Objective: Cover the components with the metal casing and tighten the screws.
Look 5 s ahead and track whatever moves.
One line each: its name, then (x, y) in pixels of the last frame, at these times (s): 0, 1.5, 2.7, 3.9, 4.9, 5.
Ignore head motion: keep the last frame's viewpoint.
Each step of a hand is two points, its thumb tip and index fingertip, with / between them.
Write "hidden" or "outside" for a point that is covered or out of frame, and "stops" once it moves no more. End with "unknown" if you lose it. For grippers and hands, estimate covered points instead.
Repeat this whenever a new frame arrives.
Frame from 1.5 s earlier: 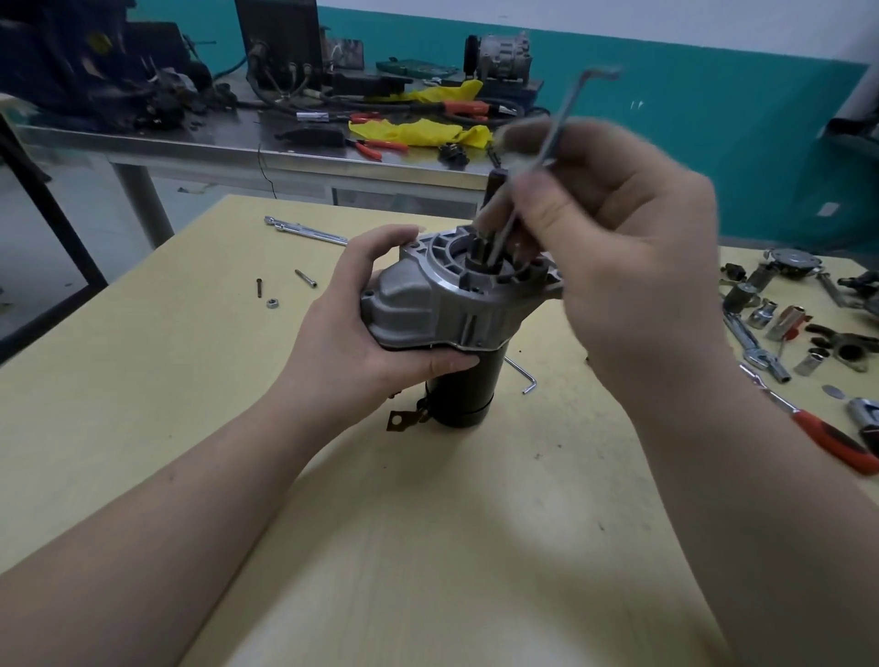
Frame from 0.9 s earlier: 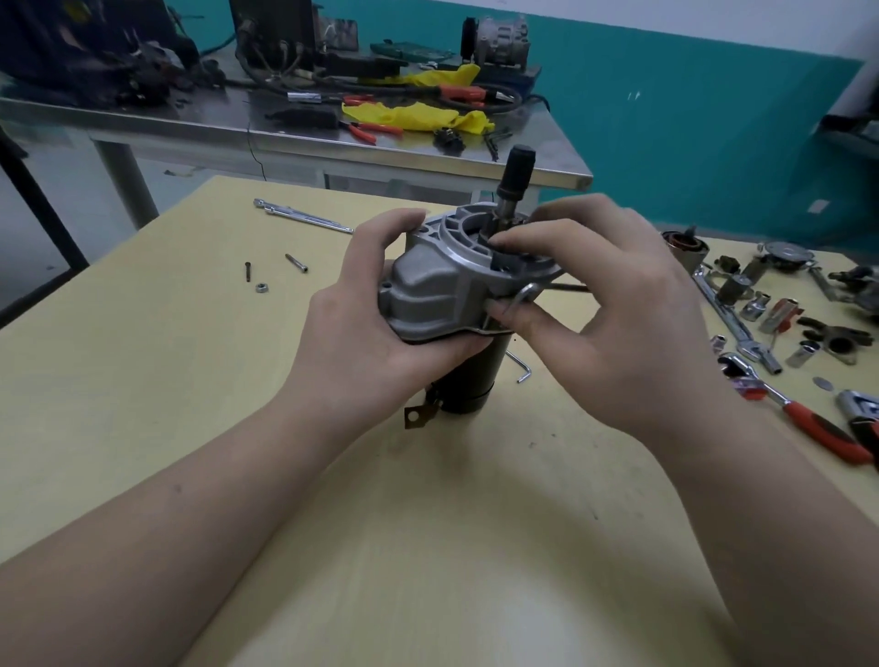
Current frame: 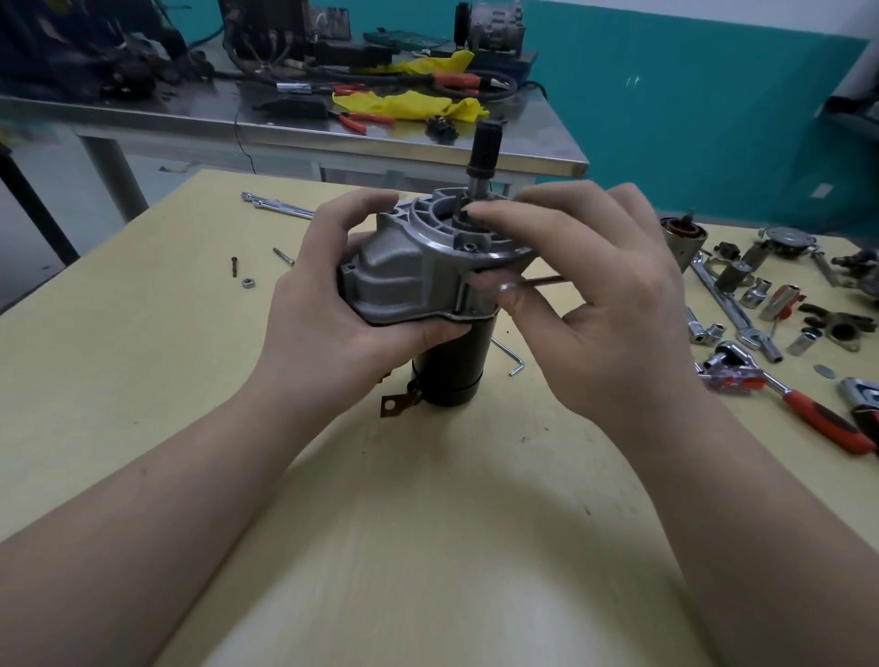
starter motor with metal casing: (442, 289) (443, 290) (472, 282) (472, 285) (467, 282) (465, 282)
silver hex key: (533, 283) (534, 275) (558, 272) (568, 275) (556, 277) (547, 278)
left hand: (465, 333)/(397, 190) (471, 343)/(399, 185) (505, 321)/(445, 197) (479, 319)/(444, 201) (501, 321)/(442, 198) (499, 317)/(439, 197)
right hand: (504, 267)/(493, 215) (486, 255)/(499, 241) (519, 251)/(531, 238) (509, 293)/(522, 235) (494, 283)/(494, 204) (476, 285)/(486, 205)

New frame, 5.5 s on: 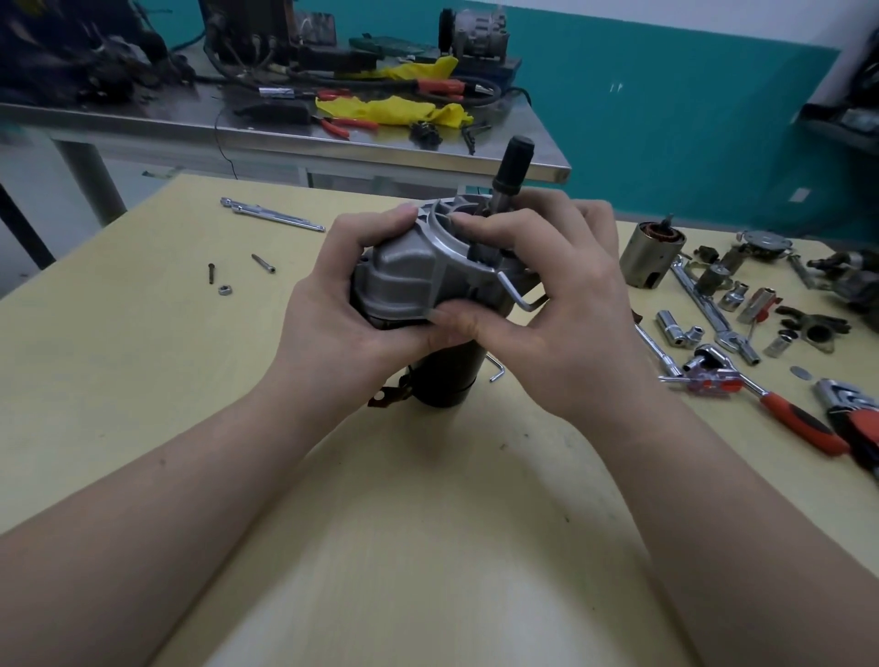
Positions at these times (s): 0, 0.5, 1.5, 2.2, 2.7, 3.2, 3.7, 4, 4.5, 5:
silver hex key: (515, 294) (506, 295) (671, 71) (531, 152) (494, 166) (506, 180) (486, 164) (477, 159) (494, 179) (486, 162)
left hand: (464, 318)/(410, 206) (465, 314)/(404, 199) (473, 304)/(408, 207) (467, 291)/(401, 204) (471, 314)/(397, 206) (486, 336)/(420, 211) (481, 340)/(416, 219) (478, 334)/(408, 221) (483, 338)/(412, 218) (487, 339)/(414, 215)
right hand: (443, 302)/(463, 217) (432, 299)/(456, 214) (559, 158)/(544, 56) (514, 159)/(488, 127) (482, 174)/(482, 170) (513, 56)/(489, 77) (482, 89)/(462, 70) (459, 117)/(479, 78) (483, 54)/(450, 69) (485, 121)/(497, 119)

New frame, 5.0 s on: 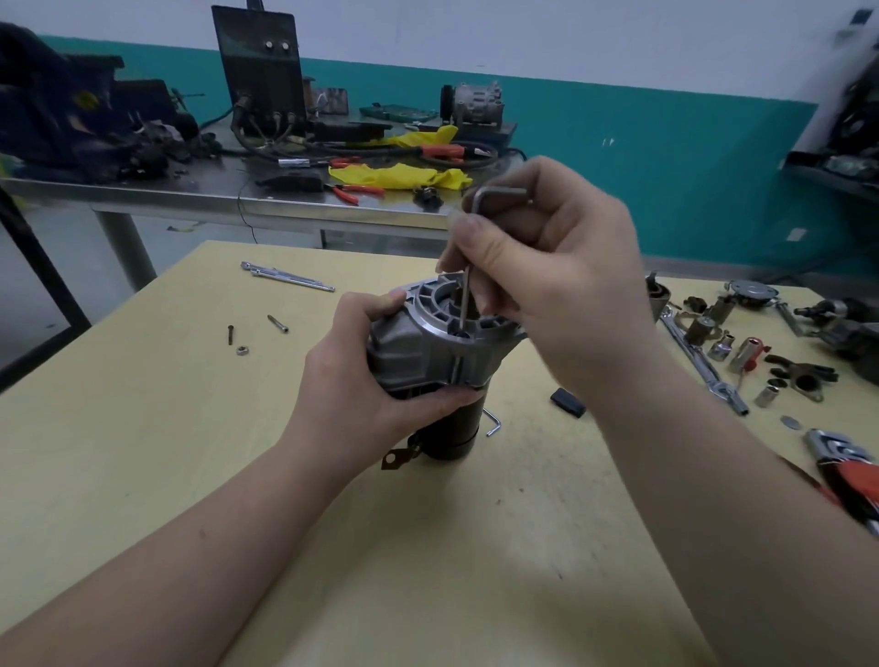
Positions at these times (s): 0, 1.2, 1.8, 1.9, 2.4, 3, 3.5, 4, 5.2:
silver hex key: (468, 261) (468, 293) (473, 263) (479, 276) (478, 263) (474, 289) (465, 288) (474, 272) (464, 284)
right hand: (465, 230)/(475, 228) (472, 226)/(450, 170) (468, 224)/(454, 203) (478, 222)/(465, 166) (471, 185)/(449, 193) (473, 187)/(441, 199) (456, 236)/(452, 198) (461, 188)/(444, 196) (472, 237)/(465, 181)

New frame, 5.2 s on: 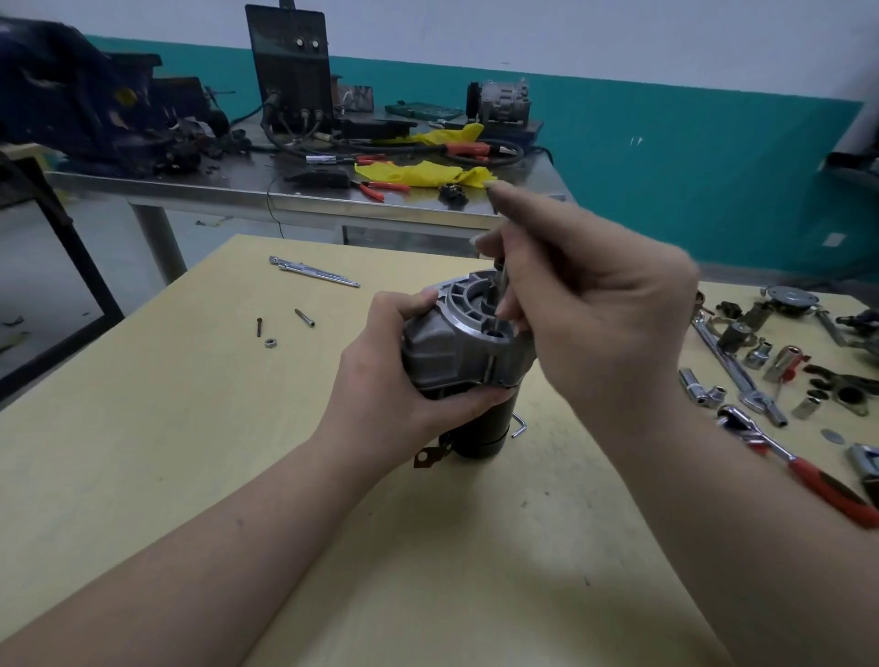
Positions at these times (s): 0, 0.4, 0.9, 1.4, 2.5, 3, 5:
starter motor with metal casing: (474, 358) (472, 358) (478, 355) (483, 356) (470, 361) (388, 368) hidden
silver hex key: (501, 282) (500, 275) (487, 265) (515, 283) (494, 155) (492, 437) (380, 424)
small black screw: (260, 327) (260, 327) (260, 327) (260, 327) (260, 327) (260, 327) (393, 356)
left hand: (509, 400)/(441, 297) (512, 399)/(442, 295) (503, 400)/(439, 296) (523, 403)/(450, 301) (484, 404)/(424, 285) (348, 319)/(366, 286) unknown
right hand: (512, 234)/(507, 177) (512, 231)/(515, 178) (495, 204)/(464, 219) (486, 194)/(511, 235) (555, 24)/(512, 105) (476, 334)/(464, 358) (398, 341)/(388, 329)

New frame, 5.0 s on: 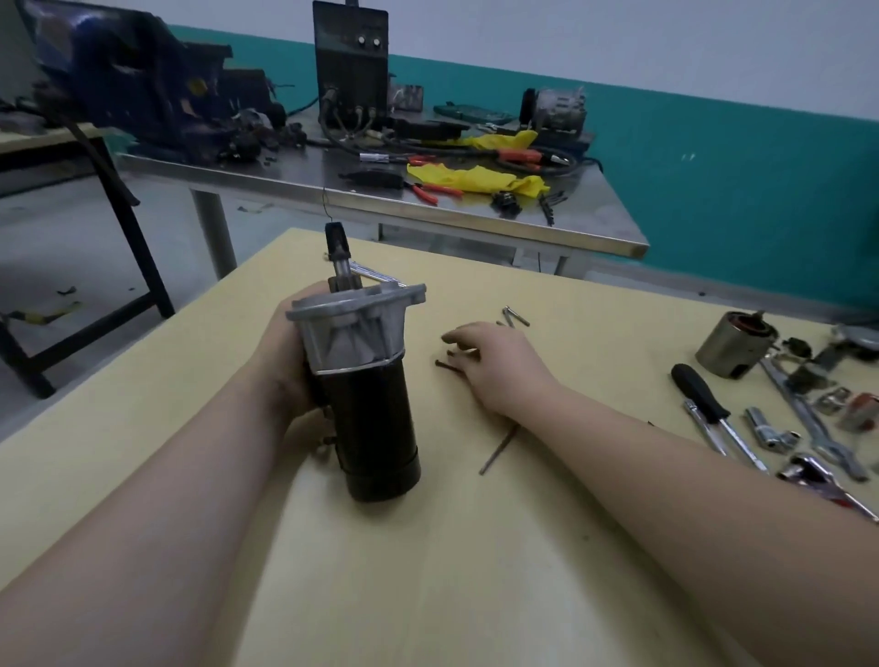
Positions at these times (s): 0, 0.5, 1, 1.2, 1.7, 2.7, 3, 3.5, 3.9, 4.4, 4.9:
starter motor with metal casing: hidden (372, 373) (371, 376) (371, 377) (384, 382) (453, 403) (456, 401) (456, 401) (456, 399) (461, 398) (468, 402)
small black screw: (448, 366) (447, 383) (447, 397) (445, 388) (554, 254) (440, 280) (400, 288) hidden hidden hidden hidden
right hand: (454, 351)/(443, 338) (464, 351)/(467, 349) (453, 387)/(447, 383) (452, 383)/(454, 384) (555, 255)/(560, 239) (410, 295)/(399, 289) (413, 285)/(407, 274) (407, 295)/(376, 304) (378, 290)/(388, 289) (382, 291)/(398, 307) (404, 281)/(430, 313)

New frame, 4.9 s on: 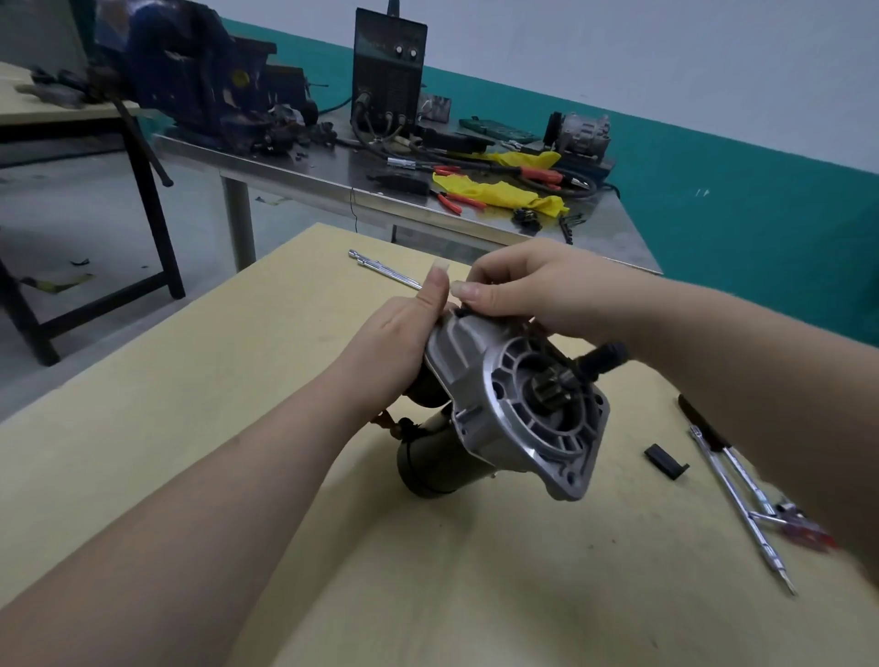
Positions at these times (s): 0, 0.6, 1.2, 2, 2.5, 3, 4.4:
starter motor with metal casing: (494, 403) (500, 405) (498, 402) (502, 400) (502, 401) (485, 399) (481, 391)
small black screw: hidden (478, 309) (476, 309) (476, 309) (476, 310) (458, 306) (462, 299)
left hand: (443, 260)/(443, 352) (444, 255)/(459, 352) (439, 255)/(491, 340) (433, 257)/(480, 342) (434, 254)/(467, 350) (418, 262)/(435, 347) (420, 252)/(434, 337)
right hand: (447, 283)/(465, 316) (481, 284)/(476, 295) (475, 298)/(479, 300) (464, 290)/(482, 294) (450, 336)/(478, 306) (437, 320)/(455, 302) (441, 293)/(458, 282)

